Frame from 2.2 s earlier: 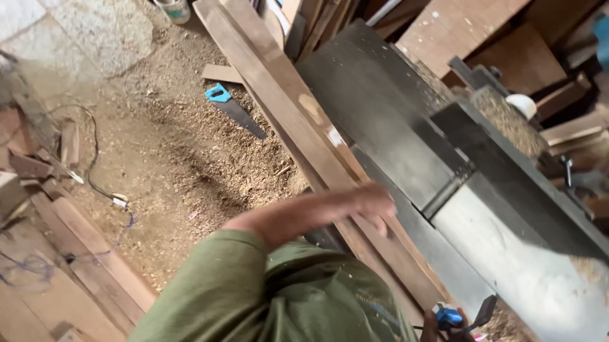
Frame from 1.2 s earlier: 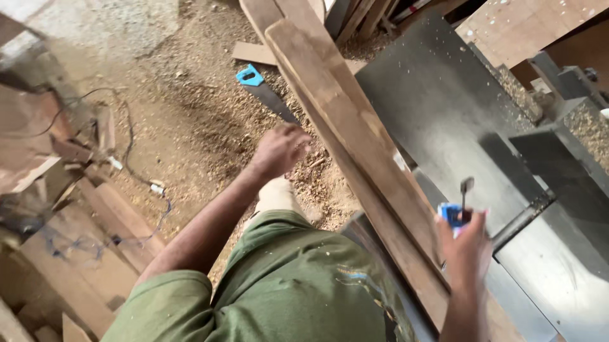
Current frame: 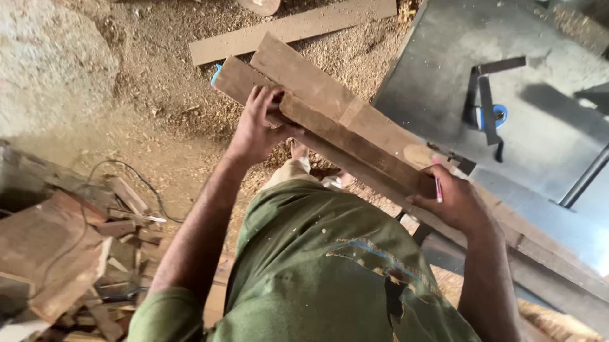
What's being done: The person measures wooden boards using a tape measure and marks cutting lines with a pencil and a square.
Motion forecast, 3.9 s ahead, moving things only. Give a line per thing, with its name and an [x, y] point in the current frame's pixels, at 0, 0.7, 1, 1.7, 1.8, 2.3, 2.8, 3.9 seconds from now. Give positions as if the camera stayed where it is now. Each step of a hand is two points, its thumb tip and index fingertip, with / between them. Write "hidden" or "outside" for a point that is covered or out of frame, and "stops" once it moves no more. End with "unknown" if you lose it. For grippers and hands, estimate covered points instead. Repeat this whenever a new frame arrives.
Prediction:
pink pencil: [438, 181] [416, 192] [413, 193] [412, 197] [414, 197] [427, 176] [431, 157] [441, 165]
long wooden board: [457, 209] [446, 204] [446, 206] [445, 207] [448, 207] [451, 205] [455, 196] [454, 192]
left hand: [300, 127]/[283, 86] [292, 116]/[291, 118] [290, 120]/[289, 117] [287, 128]/[283, 114] [288, 127]/[282, 111] [294, 121]/[277, 100] [292, 109]/[286, 95] [297, 99]/[288, 76]
right hand: [409, 194]/[430, 166] [393, 192]/[405, 184] [392, 194]/[404, 184] [399, 193]/[404, 186] [399, 194]/[405, 186] [409, 191]/[418, 169] [415, 178]/[420, 152] [413, 183]/[431, 158]

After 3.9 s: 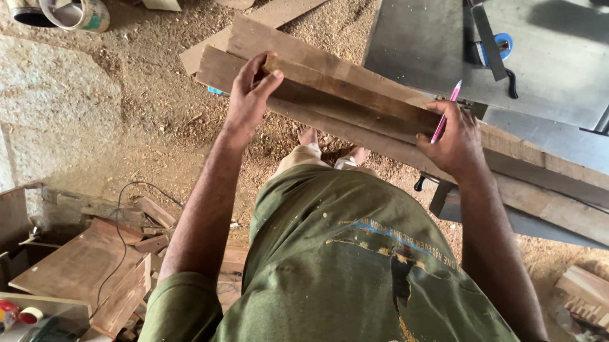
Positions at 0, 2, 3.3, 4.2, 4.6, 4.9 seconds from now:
pink pencil: [446, 112] [432, 151] [477, 116] [570, 163] outside outside
long wooden board: [466, 138] [469, 156] [505, 147] [517, 160] [540, 167] [573, 176]
left hand: [278, 74]/[267, 54] [253, 63]/[241, 50] [280, 63]/[266, 50] [419, 143]/[426, 92] [445, 160]/[467, 105] [433, 149]/[443, 105]
right hand: [420, 138]/[434, 107] [414, 161]/[416, 144] [447, 147]/[472, 107] [513, 180]/[575, 148] [574, 195]/outside [577, 201]/outside

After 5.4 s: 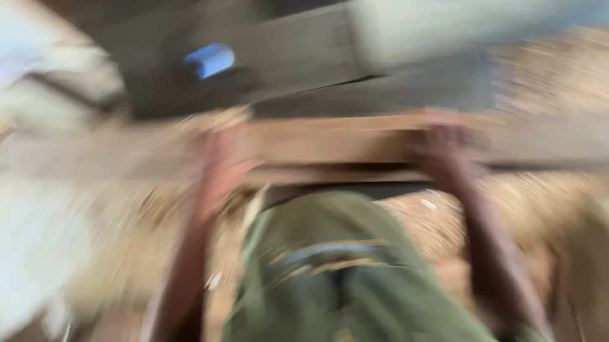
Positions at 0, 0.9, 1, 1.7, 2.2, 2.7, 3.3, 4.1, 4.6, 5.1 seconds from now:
blue tape measure: [210, 61] [210, 61] [210, 61] [210, 61] [210, 61] [180, 75] [171, 177] [269, 168] [410, 160] [525, 149]
black metal try square: [171, 53] [171, 53] [171, 53] [158, 51] [193, 19] [169, 34] [169, 34] hidden hidden hidden
pink pencil: [356, 108] [355, 140] [354, 141] [182, 61] outside [203, 58] [174, 141] [272, 139] [424, 133] [558, 123]
long wooden board: [390, 143] [287, 148] [283, 148] [226, 150] [350, 120] stops
left hand: [257, 166]/[236, 126] [117, 178]/[93, 129] [117, 178]/[94, 130] [88, 186]/[38, 147] [93, 178]/[92, 161] [81, 181]/[70, 173] [175, 179]/[189, 176] [94, 160]/[92, 159] [176, 158]/[172, 154] [459, 163]/[474, 141]
right hand: [411, 155]/[420, 130] [331, 169]/[348, 129] [330, 170]/[349, 129] [181, 91]/[176, 68] [216, 23]/[213, 3] [161, 76]/[188, 65] [177, 185]/[164, 160] [271, 178]/[265, 157] [418, 165]/[412, 150] [524, 162]/[538, 143]

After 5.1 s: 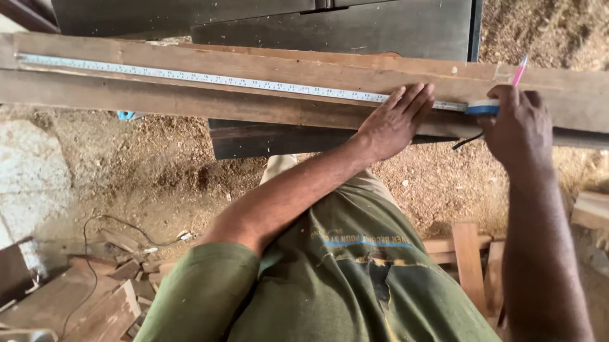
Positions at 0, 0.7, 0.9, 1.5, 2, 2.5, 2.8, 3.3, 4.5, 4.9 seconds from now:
blue tape measure: [482, 107] [467, 107] [466, 108] [462, 108] [461, 107] [460, 107] [462, 108] [457, 105] outside outside
pink pencil: [518, 76] [350, 77] [339, 77] [335, 77] [337, 76] [336, 75] [342, 75] [481, 84] outside outside
left hand: [413, 117]/[432, 94] [423, 122]/[438, 89] [436, 135]/[447, 95] [432, 130]/[442, 94] [432, 130]/[442, 94] [430, 133]/[441, 94] [428, 130]/[440, 93] [431, 121]/[450, 95] [587, 172]/outside outside
right hand: [479, 121]/[494, 98] [328, 75]/[333, 80] [319, 74]/[319, 77] [314, 81]/[317, 80] [314, 80]/[317, 79] [314, 80]/[317, 79] [321, 78]/[322, 77] [451, 115]/[452, 93] outside outside

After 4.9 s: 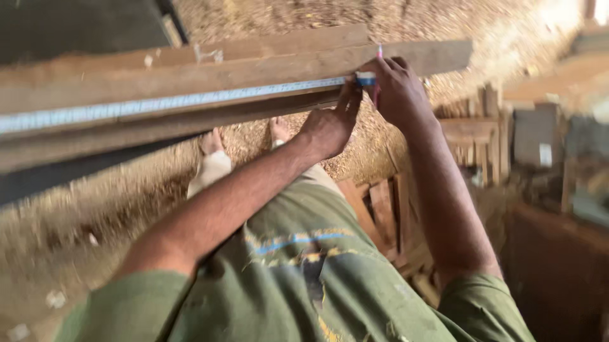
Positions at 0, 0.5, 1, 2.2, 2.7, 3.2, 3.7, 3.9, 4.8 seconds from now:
blue tape measure: [366, 79] [356, 82] [347, 81] [348, 85] [315, 127] [220, 160] [278, 171] [275, 176] [176, 133]
pink pencil: [378, 74] [362, 66] [352, 73] [362, 72] [316, 103] [245, 144] [389, 85] [489, 75] [476, 75]
long wooden board: [162, 87] [162, 87] [162, 87] [162, 87] [162, 87] [162, 87] [162, 87] [162, 87] [185, 86]
left hand: [337, 123]/[360, 87] [345, 123]/[361, 103] [345, 126]/[352, 106] [343, 112]/[347, 94] [162, 148]/[137, 142] [46, 190]/[63, 179] [267, 139]/[278, 142] [281, 149]/[277, 154] [185, 133]/[178, 144]
right hand: [377, 87]/[373, 62] [349, 73]/[347, 71] [335, 83]/[340, 79] [353, 76]/[345, 61] [333, 143]/[314, 116] [251, 162]/[233, 131] [385, 73]/[366, 60] [479, 53]/[475, 45] [477, 61]/[479, 51]

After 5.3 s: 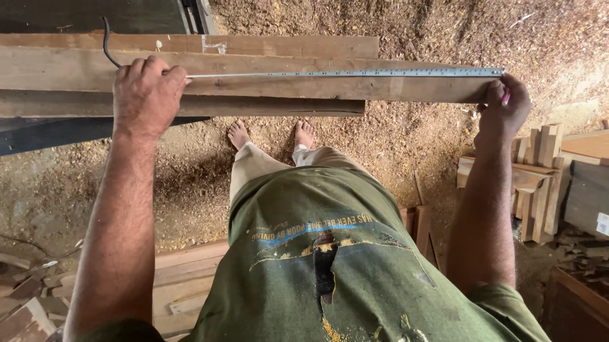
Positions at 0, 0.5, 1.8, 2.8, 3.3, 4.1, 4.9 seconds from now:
blue tape measure: [171, 78] [169, 78] [100, 119] [94, 54] [106, 91] [107, 87] [134, 137]
pink pencil: [505, 97] [508, 98] hidden hidden [336, 217] [339, 207] [328, 186]
long wooden board: [195, 74] [190, 73] outside stops
left hand: [185, 83]/[178, 79] [184, 79]/[176, 80] [115, 108]/[115, 117] [118, 54]/[119, 55] [118, 94]/[111, 95] [117, 88]/[106, 86] [141, 122]/[150, 119]
right hand: [496, 84]/[500, 77] [501, 78]/[491, 78] [461, 46]/[470, 40] [344, 187]/[347, 190] [331, 207]/[341, 210] [333, 199]/[337, 202] [319, 175]/[333, 174]

